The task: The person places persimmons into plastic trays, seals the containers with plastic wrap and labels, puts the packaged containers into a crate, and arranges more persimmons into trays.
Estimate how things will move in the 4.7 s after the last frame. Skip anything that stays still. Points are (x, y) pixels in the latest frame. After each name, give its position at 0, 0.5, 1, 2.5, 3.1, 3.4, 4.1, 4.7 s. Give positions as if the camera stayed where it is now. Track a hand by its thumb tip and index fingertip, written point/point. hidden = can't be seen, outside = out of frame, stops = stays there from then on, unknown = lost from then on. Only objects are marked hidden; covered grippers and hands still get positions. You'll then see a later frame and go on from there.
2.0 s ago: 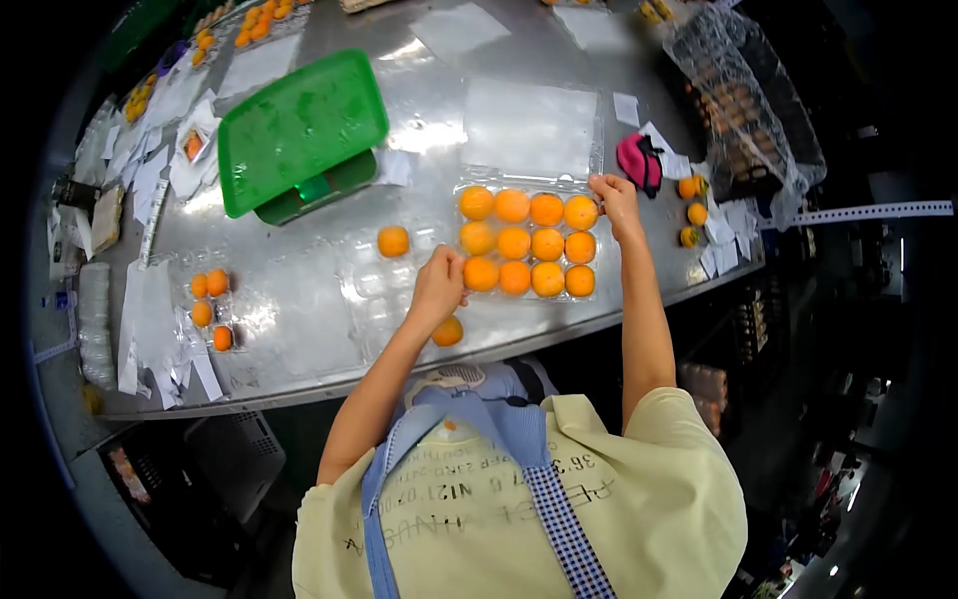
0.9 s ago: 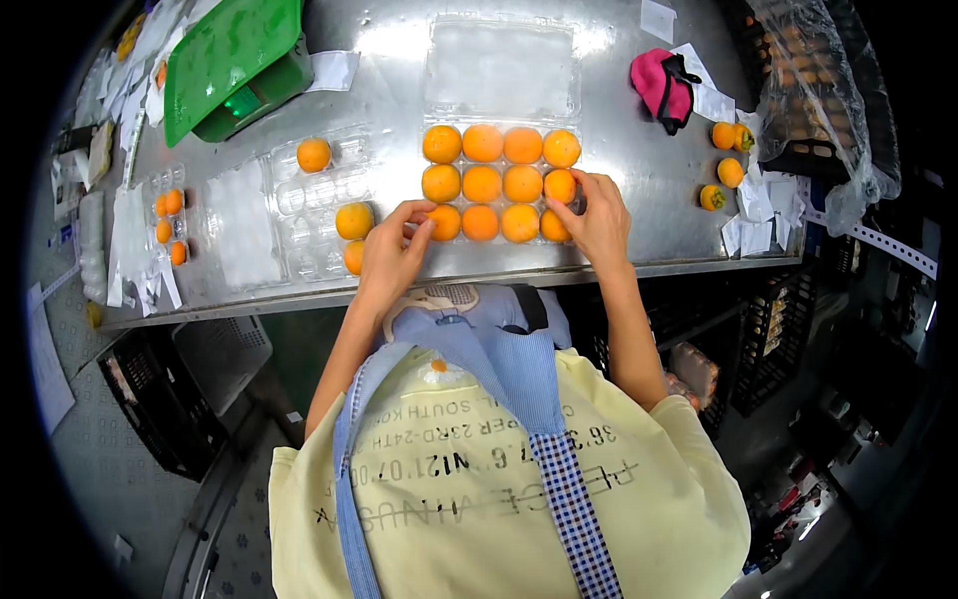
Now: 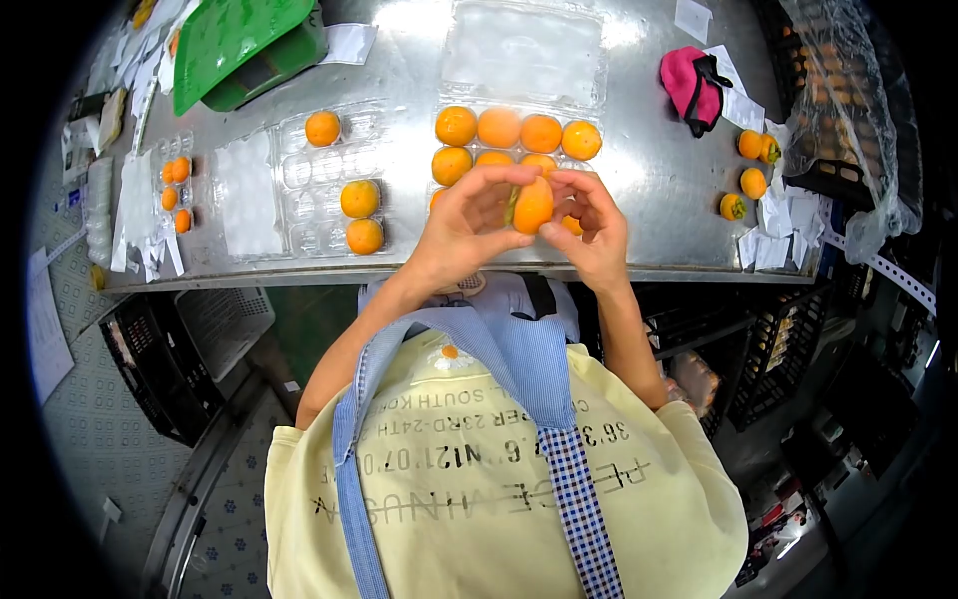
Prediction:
orange persimmon: (531, 204) (512, 199) (513, 198) (487, 201) (529, 214) (527, 200) (519, 213) (182, 257)
left hand: (529, 241)/(531, 174) (485, 182)/(526, 163) (492, 174)/(525, 181) (460, 155)/(503, 197) (526, 253)/(511, 188) (513, 242)/(511, 176) (510, 246)/(506, 182) (267, 223)/(235, 206)
right hand: (538, 228)/(554, 176) (556, 210)/(561, 181) (538, 210)/(549, 175) (523, 203)/(522, 187) (512, 242)/(526, 193) (524, 243)/(547, 185) (525, 227)/(532, 195) (607, 218)/(606, 206)

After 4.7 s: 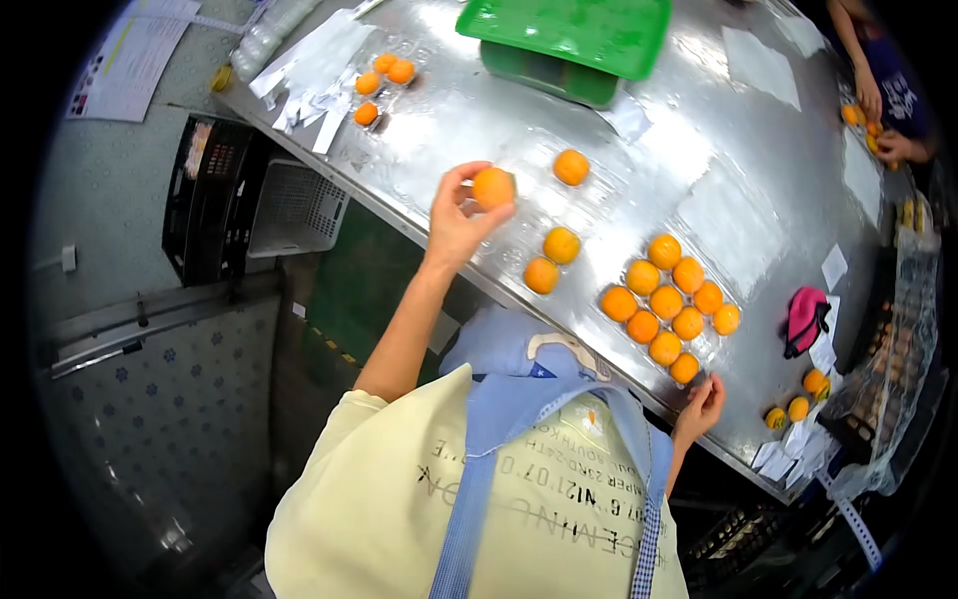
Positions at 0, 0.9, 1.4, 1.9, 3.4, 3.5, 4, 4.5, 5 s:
orange persimmon: (493, 189) (321, 110) (340, 103) (342, 103) (375, 111) stops
orange persimmon: (666, 302) (666, 302) (666, 302) (666, 302) (666, 302) (666, 302) (667, 303) (660, 328) (659, 330)
left hand: (511, 211)/(486, 168) (342, 113)/(324, 106) (359, 104)/(343, 105) (353, 106)/(341, 104) (618, 307)/(632, 291) (621, 315)/(635, 296) (616, 318)/(631, 293) (652, 348)/(672, 310) (650, 345)/(670, 309)
right hand: (708, 382)/(711, 374) (701, 386)/(709, 384) (701, 387)/(708, 386) (701, 386)/(705, 385) (682, 330)/(698, 319) (672, 323)/(689, 308) (668, 324)/(687, 307) (659, 350)/(683, 327) (679, 343)/(683, 327)

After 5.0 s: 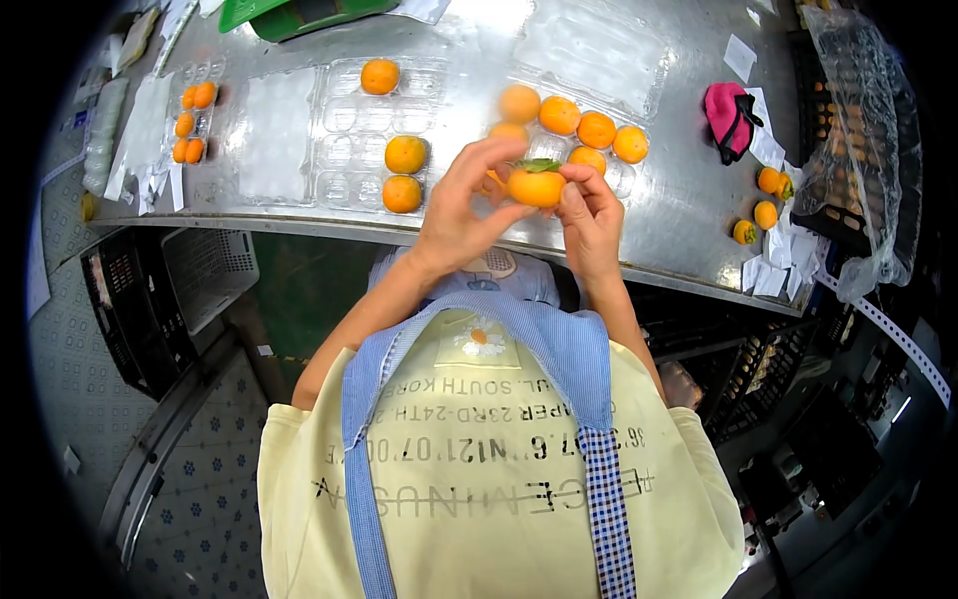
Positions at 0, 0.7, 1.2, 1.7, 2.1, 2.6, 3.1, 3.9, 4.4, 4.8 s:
orange persimmon: (536, 186) (540, 188) (527, 184) (518, 183) (523, 203) (525, 200) (544, 155) stops
left hand: (524, 206)/(524, 155) (535, 219)/(528, 162) (530, 218)/(525, 153) (513, 206)/(509, 152) (520, 202)/(524, 185) (525, 199)/(528, 174) (386, 160)/(387, 141) (376, 178)/(378, 164) (383, 175)/(387, 162) (389, 174)/(392, 162)
right hand: (561, 188)/(559, 169) (575, 180)/(528, 179) (563, 180)/(515, 196) (545, 180)/(510, 193) (521, 230)/(527, 174) (526, 226)/(529, 175) (553, 175)/(548, 135) (576, 156)/(573, 121) (587, 136)/(598, 106) (559, 124)/(571, 92)

